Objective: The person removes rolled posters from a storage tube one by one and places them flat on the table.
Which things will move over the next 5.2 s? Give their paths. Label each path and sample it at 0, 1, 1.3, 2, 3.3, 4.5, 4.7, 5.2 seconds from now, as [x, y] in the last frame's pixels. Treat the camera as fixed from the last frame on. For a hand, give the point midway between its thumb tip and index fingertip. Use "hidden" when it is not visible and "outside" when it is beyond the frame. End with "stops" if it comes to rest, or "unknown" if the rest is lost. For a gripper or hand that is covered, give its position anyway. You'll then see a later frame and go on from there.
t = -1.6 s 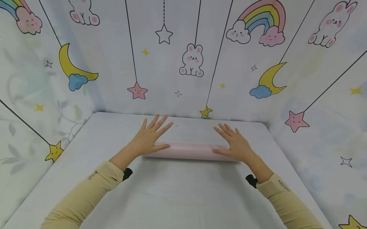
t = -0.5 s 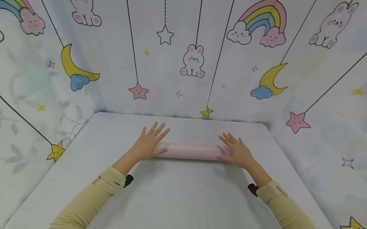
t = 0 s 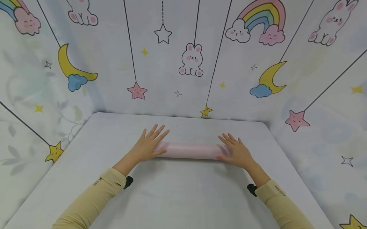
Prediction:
pink storage tube: [192, 151] [192, 151] [192, 151] [193, 151] [202, 156] [206, 158] stops
left hand: [168, 141] [168, 147] [167, 148] [166, 150] [174, 155] [178, 157] stops
right hand: [220, 147] [219, 150] [219, 152] [219, 152] [228, 157] [231, 159] [227, 159] [214, 159]

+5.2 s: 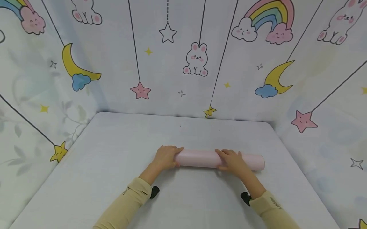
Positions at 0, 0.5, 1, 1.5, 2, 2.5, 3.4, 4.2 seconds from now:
pink storage tube: [211, 159] [211, 160] [212, 160] [211, 160] [212, 161] [210, 161] [210, 161] [219, 161]
left hand: [183, 157] [182, 158] [183, 158] [182, 158] [173, 153] [161, 154] [159, 154] [157, 156]
right hand: [218, 160] [201, 159] [200, 160] [199, 160] [200, 161] [200, 161] [200, 161] [209, 162]

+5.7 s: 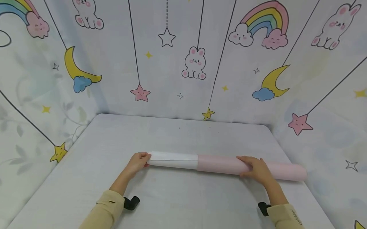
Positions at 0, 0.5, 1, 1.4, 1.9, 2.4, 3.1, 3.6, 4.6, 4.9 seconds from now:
pink storage tube: [251, 167] [251, 167] [252, 167] [252, 167] [252, 167] [251, 168] [257, 168] [257, 162] [261, 149] [262, 148]
printed poster with white back: [177, 161] [177, 160] [177, 161] [176, 160] [176, 160] [167, 161] stops
left hand: [151, 156] [149, 154] [176, 150] [187, 160] [186, 164] [176, 166] [173, 168] stops

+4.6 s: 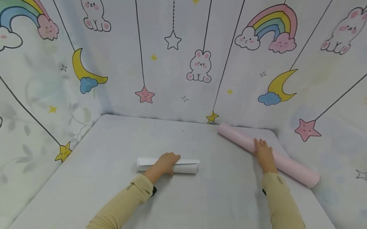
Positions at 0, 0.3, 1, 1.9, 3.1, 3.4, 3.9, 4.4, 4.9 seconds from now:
printed poster with white back: [168, 165] [168, 165] [169, 165] [172, 166] [188, 168] [190, 169] [190, 169] [189, 173] [192, 177]
left hand: [175, 171] [175, 171] [175, 171] [180, 171] [187, 172] [180, 172] [184, 170] [183, 176] [188, 184]
right hand: [257, 146] [257, 145] [257, 146] [213, 155] [198, 170] [202, 171] [203, 170] [205, 164] [201, 158]

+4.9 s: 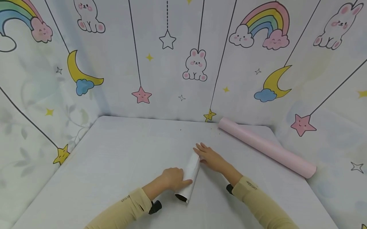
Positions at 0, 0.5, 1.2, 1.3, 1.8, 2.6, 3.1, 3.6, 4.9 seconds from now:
printed poster with white back: [190, 175] [192, 171] [191, 171] [191, 171] [191, 173] [184, 170] stops
left hand: [187, 182] [191, 183] [195, 170] [196, 170] [193, 165] [177, 172] [175, 170] [174, 169] [161, 168]
right hand: [198, 156] [196, 154] [194, 151] [192, 153] [187, 160] [184, 164] [185, 165] [188, 165] [204, 167]

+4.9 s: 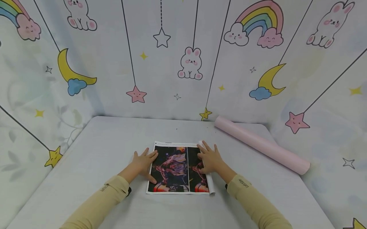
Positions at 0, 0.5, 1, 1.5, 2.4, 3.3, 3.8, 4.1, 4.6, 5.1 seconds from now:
right hand: [201, 166] [208, 165] [211, 163] [211, 168] [211, 168] [211, 168] [210, 169] [208, 175] [205, 177] [203, 187]

